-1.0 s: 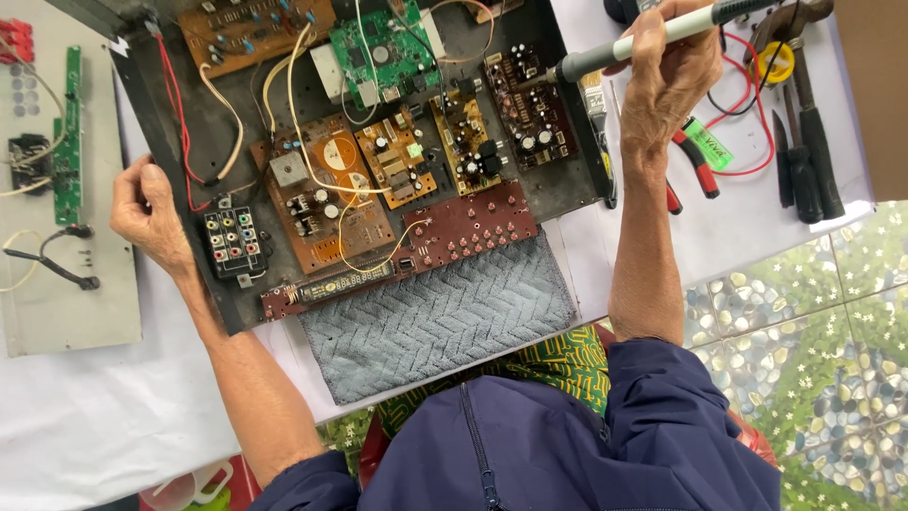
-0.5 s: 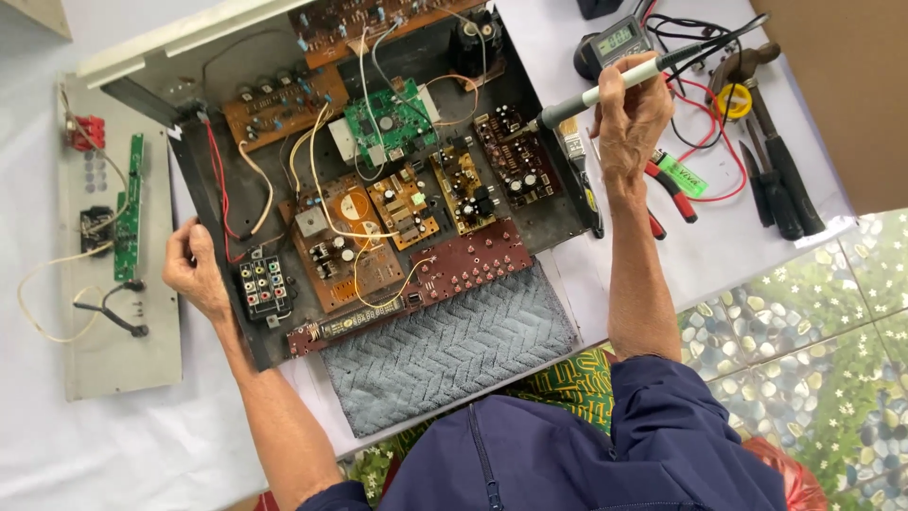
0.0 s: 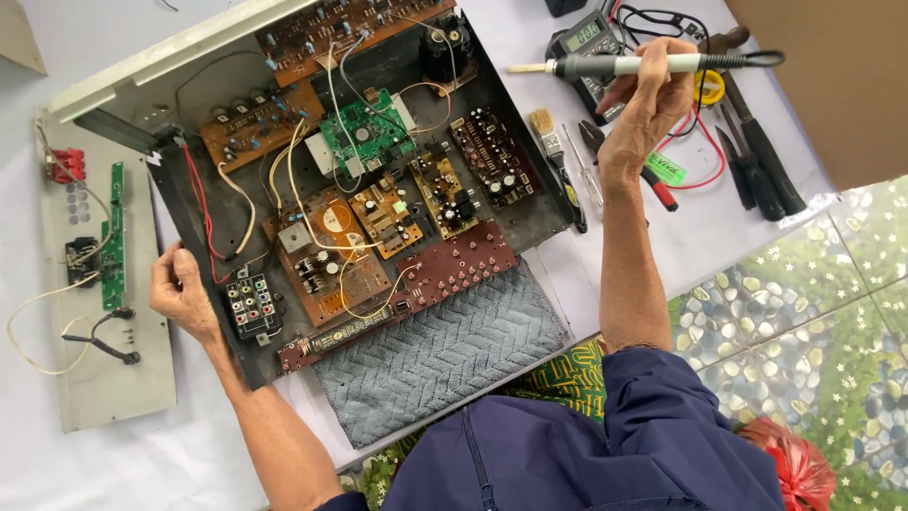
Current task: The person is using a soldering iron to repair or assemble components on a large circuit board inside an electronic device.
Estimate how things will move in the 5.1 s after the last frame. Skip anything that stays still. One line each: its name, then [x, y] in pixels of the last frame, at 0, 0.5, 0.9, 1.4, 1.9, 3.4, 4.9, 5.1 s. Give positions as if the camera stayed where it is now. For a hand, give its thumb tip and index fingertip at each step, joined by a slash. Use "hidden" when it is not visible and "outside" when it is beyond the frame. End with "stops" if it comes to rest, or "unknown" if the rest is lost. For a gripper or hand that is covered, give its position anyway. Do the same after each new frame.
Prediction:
gray and white soldering iron: [624, 65] [630, 47] [560, 65] [536, 60] [509, 59] [512, 62] [564, 70] [583, 1]
right hand: [662, 48]/[646, 59] [675, 44]/[652, 47] [594, 54]/[581, 63] [563, 64]/[550, 53] [536, 77]/[521, 50] [528, 77]/[513, 51] [571, 15]/[563, 52] outside

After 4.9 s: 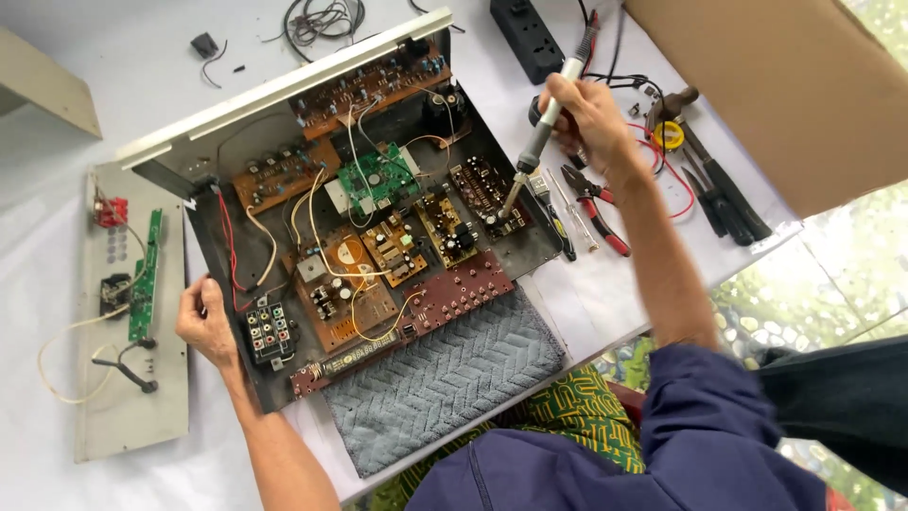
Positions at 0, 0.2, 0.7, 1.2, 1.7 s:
gray and white soldering iron: [545, 125] [557, 75] outside [554, 31] [551, 28]
right hand: [547, 84]/[543, 112] [557, 31]/[561, 48] outside [577, 22]/[567, 29] [554, 27]/[556, 36]

